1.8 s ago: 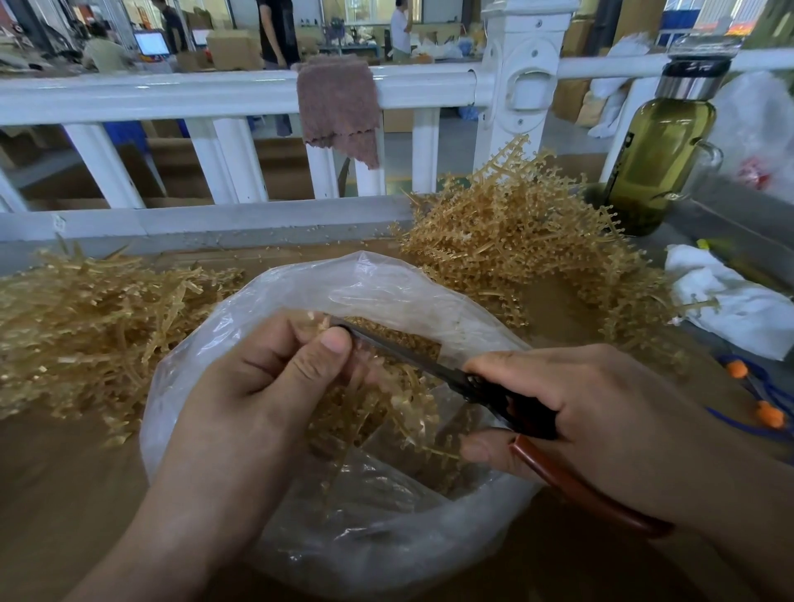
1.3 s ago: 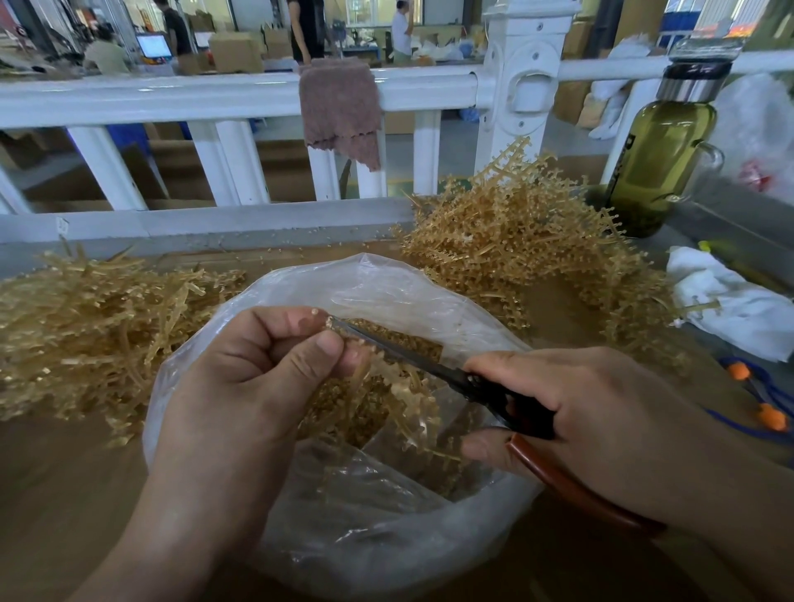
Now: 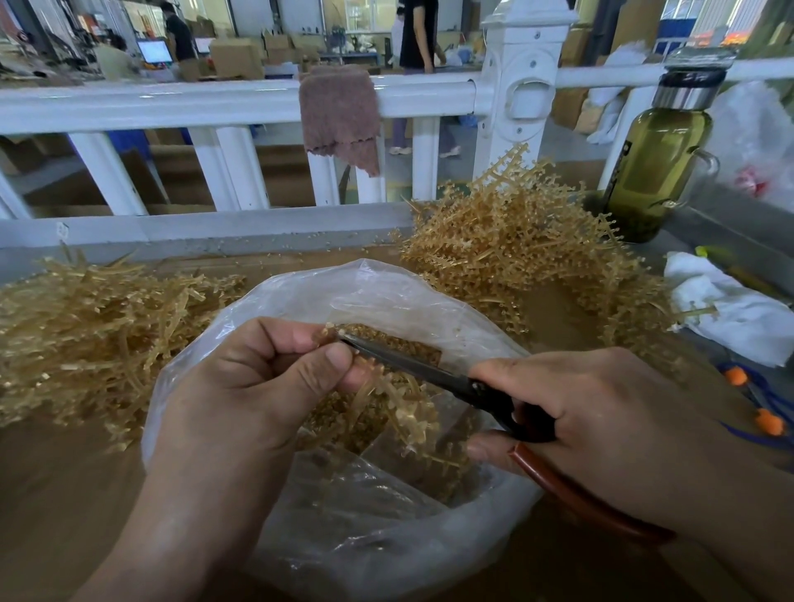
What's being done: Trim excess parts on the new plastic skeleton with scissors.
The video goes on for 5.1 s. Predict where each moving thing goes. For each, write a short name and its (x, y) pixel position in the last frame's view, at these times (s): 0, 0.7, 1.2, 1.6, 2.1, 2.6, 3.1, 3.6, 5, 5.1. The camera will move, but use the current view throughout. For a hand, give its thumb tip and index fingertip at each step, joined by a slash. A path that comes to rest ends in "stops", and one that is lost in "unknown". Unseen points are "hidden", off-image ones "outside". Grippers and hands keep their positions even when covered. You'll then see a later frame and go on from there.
scissors with red-brown handles: (481, 393) (483, 395) (477, 392) (475, 392) (474, 397) (471, 397) (484, 345) (467, 271) (436, 332) (433, 332)
amber branched plastic skeleton: (382, 385) (382, 385) (380, 388) (381, 389) (386, 392) (385, 394) (374, 391) (372, 358) (352, 329) (347, 326)
left hand: (374, 376)/(341, 344) (350, 355)/(329, 345) (324, 341)/(346, 363) (334, 340)/(350, 358) (334, 346)/(353, 357) (336, 346)/(356, 360) (336, 338)/(343, 339) (310, 331)/(331, 300) (434, 442)/(394, 374) (405, 414)/(388, 373)
right hand: (466, 447)/(478, 422) (466, 451)/(495, 433) (466, 451)/(469, 413) (456, 449)/(468, 422) (462, 446)/(483, 430) (456, 447)/(495, 437) (461, 416)/(436, 327) (415, 337)/(414, 273) (384, 402)/(389, 317) (383, 405)/(388, 313)

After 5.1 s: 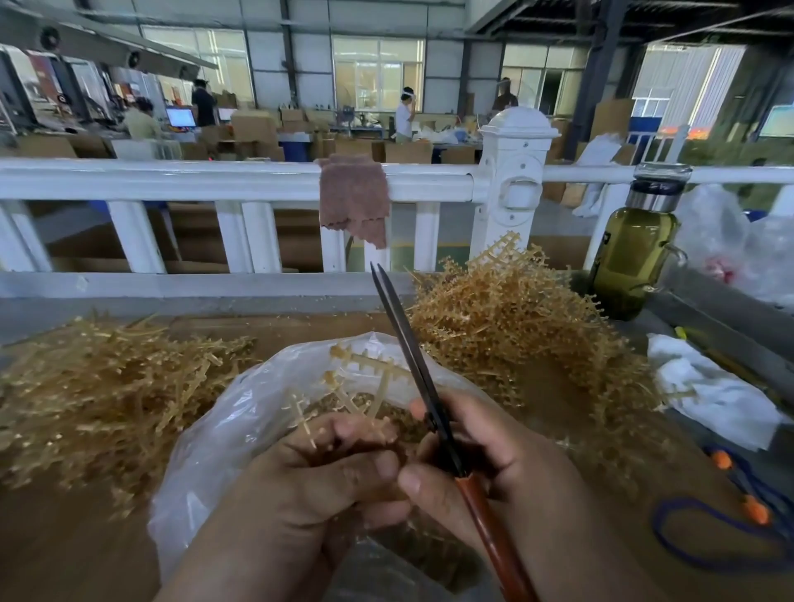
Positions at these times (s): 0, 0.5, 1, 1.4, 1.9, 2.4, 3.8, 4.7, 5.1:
scissors with red-brown handles: (439, 420) (456, 416) (453, 445) (447, 451) (436, 457) (438, 457) (437, 458) (442, 459) (443, 459)
amber branched plastic skeleton: (362, 410) (277, 372) (252, 369) (259, 372) (276, 375) (286, 382) (283, 383) (295, 382) (299, 382)
left hand: (411, 496)/(397, 455) (333, 410)/(326, 385) (304, 384)/(287, 386) (298, 392)/(295, 392) (311, 407)/(312, 395) (334, 409)/(312, 406) (306, 397)/(297, 409) (310, 405)/(302, 413) (320, 406)/(307, 414)
right hand: (393, 488)/(400, 401) (430, 478)/(421, 405) (443, 511)/(427, 433) (441, 516)/(441, 454) (422, 520)/(425, 465) (430, 520)/(431, 462) (428, 518)/(430, 467) (430, 512)/(436, 470) (429, 513)/(438, 471)

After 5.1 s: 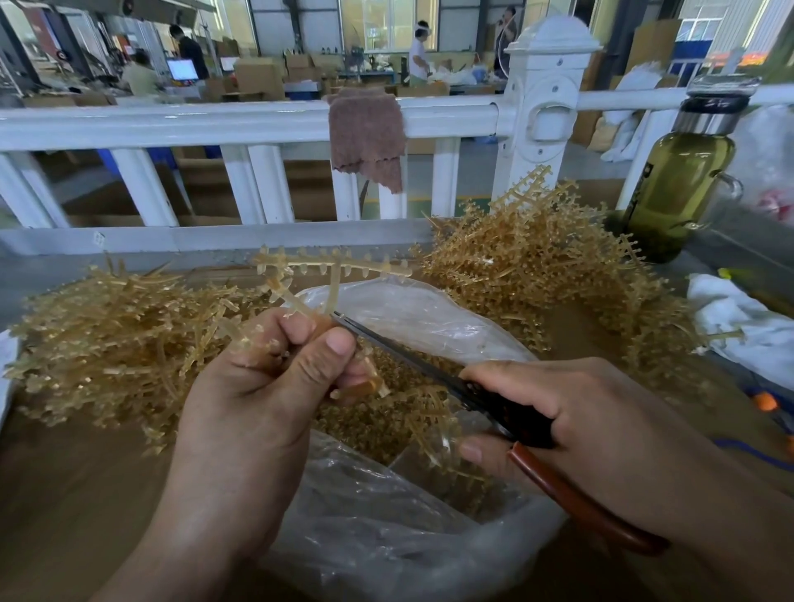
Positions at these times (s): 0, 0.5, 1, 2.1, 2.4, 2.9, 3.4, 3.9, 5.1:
scissors with red-brown handles: (474, 395) (478, 398) (477, 397) (480, 394) (484, 395) (479, 398) (478, 396) (456, 399) (465, 404)
left hand: (341, 339)/(327, 349) (363, 330)/(354, 353) (348, 350)/(357, 349) (336, 344)/(338, 357) (340, 344)/(335, 362) (338, 342)/(329, 358) (337, 335)/(337, 360) (312, 324)/(328, 337) (338, 335)/(312, 339)
right hand: (461, 446)/(467, 408) (465, 448)/(468, 411) (462, 443)/(469, 418) (468, 451)/(469, 402) (478, 452)/(469, 395) (464, 440)/(488, 434) (465, 438)/(499, 438) (441, 455)/(447, 409) (452, 452)/(476, 436)

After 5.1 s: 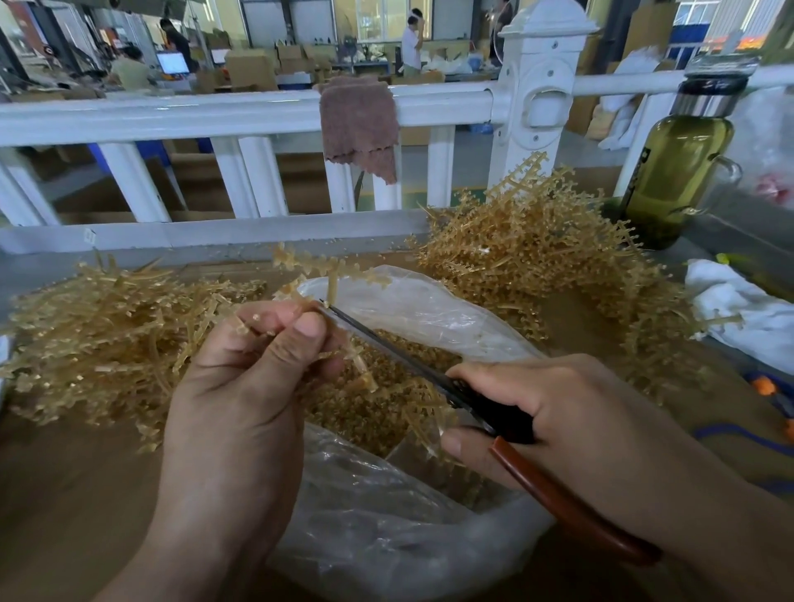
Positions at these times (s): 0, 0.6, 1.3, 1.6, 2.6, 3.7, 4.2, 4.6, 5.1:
amber branched plastic skeleton: (323, 310) (328, 313) (329, 320) (325, 317) (333, 324) (341, 351) stops
left hand: (329, 325)/(302, 330) (318, 315)/(323, 316) (322, 329)/(330, 333) (316, 328)/(323, 326) (295, 307)/(318, 326) (306, 319)/(308, 329) (312, 320)/(321, 325) (317, 317)/(326, 321) (320, 320)/(326, 333)
right hand: (446, 440)/(471, 424) (450, 435)/(441, 395) (447, 431)/(457, 417) (445, 428)/(458, 424) (447, 428)/(478, 422) (434, 441)/(452, 413) (433, 440)/(435, 396) (432, 434)/(440, 400) (434, 434)/(464, 423)

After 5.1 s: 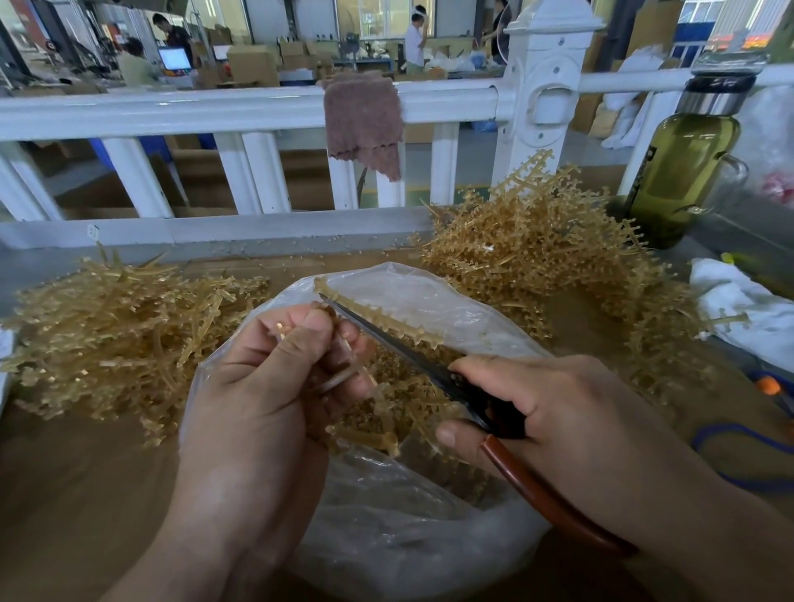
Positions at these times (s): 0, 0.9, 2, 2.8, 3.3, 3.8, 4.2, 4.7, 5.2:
scissors with red-brown handles: (455, 386) (471, 366) (507, 319) (495, 329) (488, 335) (470, 360) (471, 388) (472, 400) (474, 399)
amber branched plastic skeleton: (350, 348) (343, 345) (421, 337) (377, 324) (354, 317) (328, 293) (286, 286) (302, 288) (310, 292)
left hand: (325, 317)/(332, 330) (313, 319)/(328, 321) (420, 401)/(432, 349) unknown
right hand: (439, 431)/(469, 421) (448, 419)/(430, 369) (449, 391)/(446, 307) unknown

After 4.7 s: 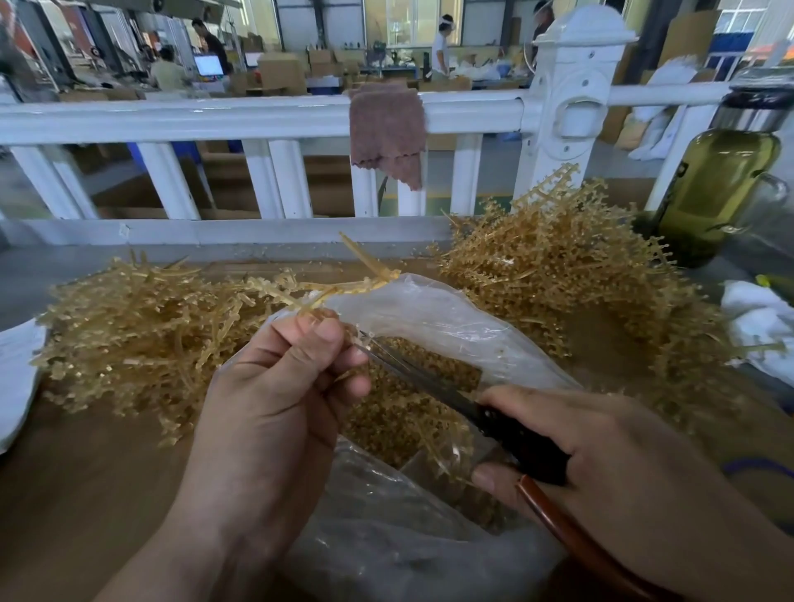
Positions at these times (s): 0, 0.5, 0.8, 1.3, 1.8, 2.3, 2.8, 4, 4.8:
amber branched plastic skeleton: (323, 298) (330, 302) (334, 301) (333, 299) (331, 299) (337, 296) (341, 296) (365, 309) (374, 306)
left hand: (338, 330)/(329, 343) (347, 334)/(343, 349) (352, 337)/(347, 349) (348, 337)/(343, 348) (348, 334)/(346, 347) (349, 332)/(345, 349) (354, 337)/(349, 348) (371, 353)/(359, 353) (397, 359)/(370, 353)
right hand: (482, 488)/(466, 410) (478, 482)/(467, 407) (482, 481)/(469, 417) (488, 471)/(483, 444) (489, 461)/(488, 445) (488, 459)/(500, 452) (479, 466)/(487, 438) (493, 453)/(502, 449) (485, 462)/(497, 442)

